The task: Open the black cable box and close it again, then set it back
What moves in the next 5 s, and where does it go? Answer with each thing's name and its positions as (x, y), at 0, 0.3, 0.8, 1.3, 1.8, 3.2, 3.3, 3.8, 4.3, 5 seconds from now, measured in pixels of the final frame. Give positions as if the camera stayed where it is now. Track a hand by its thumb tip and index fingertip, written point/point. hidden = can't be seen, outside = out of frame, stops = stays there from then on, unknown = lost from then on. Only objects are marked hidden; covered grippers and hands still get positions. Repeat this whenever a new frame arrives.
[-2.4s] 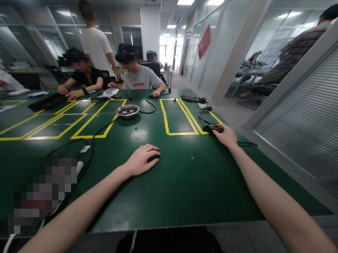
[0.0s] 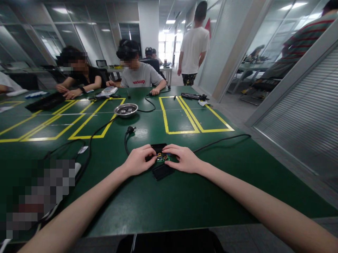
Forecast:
circuit board with black power cable: (163, 158) (162, 158) (161, 154) (162, 154) (164, 167) (163, 158) stops
black cable box base: (163, 171) (163, 171) (163, 171) (163, 171) (163, 171) (163, 162) stops
left hand: (155, 157)/(154, 159) (155, 156)/(154, 158) (154, 153)/(153, 156) (151, 156)/(150, 158) (154, 168)/(153, 169) (152, 159)/(155, 158) (152, 160)/(154, 158) (153, 159)/(154, 162) (152, 159)/(152, 162) (157, 158)/(156, 146)
right hand: (166, 163)/(161, 155) (168, 161)/(161, 153) (170, 153)/(167, 147) (175, 148)/(185, 153) (176, 161)/(187, 160) (171, 157)/(167, 156) (171, 157)/(168, 157) (173, 157)/(168, 159) (175, 159)/(167, 159) (170, 152)/(164, 146)

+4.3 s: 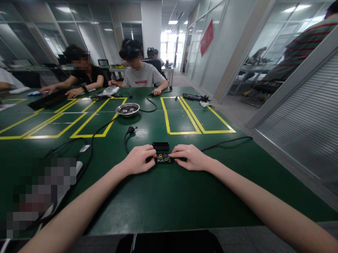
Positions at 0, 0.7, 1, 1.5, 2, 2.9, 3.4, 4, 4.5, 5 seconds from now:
black cable box lid: (161, 146) (161, 146) (163, 150) (165, 157) (165, 155) (165, 158) (169, 158) (168, 158) (202, 120) (217, 123)
black cable box base: (164, 162) (165, 163) (165, 163) (165, 164) (165, 159) (164, 162) (169, 163) (168, 162) (202, 123) (216, 125)
left hand: (153, 159)/(153, 162) (158, 158)/(158, 146) (159, 165)/(162, 143) (160, 166)/(161, 159) (161, 159)/(163, 153) (162, 164)/(158, 159) (162, 164)/(169, 154) (164, 165)/(168, 155) (158, 157)/(162, 151) (158, 159)/(160, 155)
right hand: (176, 160)/(168, 159) (172, 152)/(165, 146) (172, 152)/(166, 148) (171, 162)/(170, 158) (169, 161)/(165, 155) (168, 165)/(162, 155) (172, 151)/(165, 154) (170, 164)/(167, 157) (204, 122)/(206, 123) (215, 127)/(220, 126)

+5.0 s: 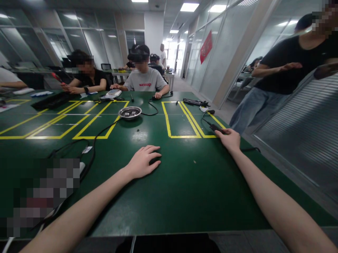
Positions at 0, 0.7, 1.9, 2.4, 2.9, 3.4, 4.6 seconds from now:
circuit board with black power cable: hidden (215, 131) (217, 131) (169, 167) (166, 163) (166, 156) (167, 160)
black cable box lid: (216, 128) (217, 127) (213, 131) (164, 154) (163, 151) stops
black cable box base: (215, 130) (215, 133) (212, 133) (154, 160) (154, 161) (154, 162) (163, 174)
left hand: (159, 161)/(161, 158) (159, 162)/(161, 158) (159, 162)/(161, 158) (161, 162)/(162, 155) (138, 146)/(139, 145) (155, 163)/(156, 150) (160, 169)/(156, 158)
right hand: (215, 131)/(219, 131) (218, 129)/(219, 132) (214, 133)/(216, 130) (173, 171)/(164, 162) (171, 168)/(162, 159) (170, 161)/(163, 154) (173, 163)/(180, 161)

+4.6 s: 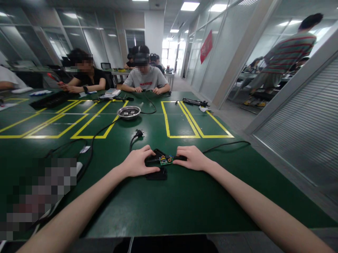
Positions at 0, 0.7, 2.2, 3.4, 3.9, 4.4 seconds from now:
circuit board with black power cable: (165, 160) (163, 159) (158, 163) (160, 173) stops
left hand: (158, 169)/(154, 158) (161, 167)/(160, 154) (161, 173)/(157, 157) (154, 162)/(143, 171) (154, 162)/(142, 170) (154, 159)/(145, 168)
right hand: (172, 163)/(179, 161) (168, 160)/(176, 163) (161, 164)/(170, 166) (165, 167)/(177, 174) (166, 166)/(176, 173) (167, 162)/(175, 169)

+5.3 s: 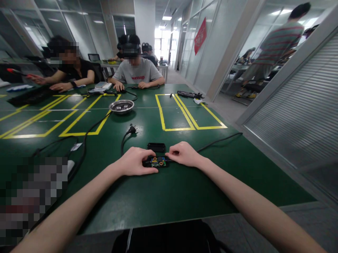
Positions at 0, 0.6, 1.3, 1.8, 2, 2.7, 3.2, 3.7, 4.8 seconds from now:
black cable box lid: (156, 148) (156, 148) (156, 148) (157, 152) (158, 153) (158, 153) (158, 154) (158, 153) (158, 160)
left hand: (156, 166)/(153, 159) (152, 151)/(146, 159) (149, 147)/(150, 144) (150, 154)/(151, 150) (150, 153)/(150, 150) (151, 154)/(150, 151) (151, 154)/(149, 152) (152, 150)/(150, 152) (149, 166)/(151, 157)
right hand: (166, 154)/(174, 160) (165, 154)/(172, 160) (165, 148)/(160, 141) (165, 153)/(161, 147) (164, 153)/(162, 148) (164, 151)/(163, 150) (165, 151)/(163, 150) (165, 153)/(163, 151) (166, 165)/(163, 159)

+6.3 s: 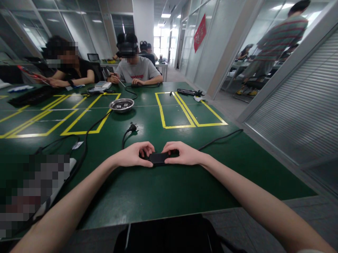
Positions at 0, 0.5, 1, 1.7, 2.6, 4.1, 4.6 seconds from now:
black cable box lid: (158, 158) (160, 156) (160, 153) (160, 152) (171, 136) (208, 120) (212, 116)
black cable box base: (159, 164) (161, 160) (161, 157) (161, 156) (171, 140) (207, 123) (207, 123)
left hand: (153, 167)/(154, 156) (158, 168)/(149, 162) (159, 159)/(152, 156) (160, 158)/(156, 152) (154, 148)/(156, 135) (155, 154)/(159, 145) (156, 154)/(159, 149)
right hand: (164, 164)/(161, 159) (164, 165)/(159, 154) (164, 158)/(165, 153) (162, 157)/(158, 149) (170, 141)/(166, 131) (204, 123)/(209, 117) (211, 118)/(214, 116)

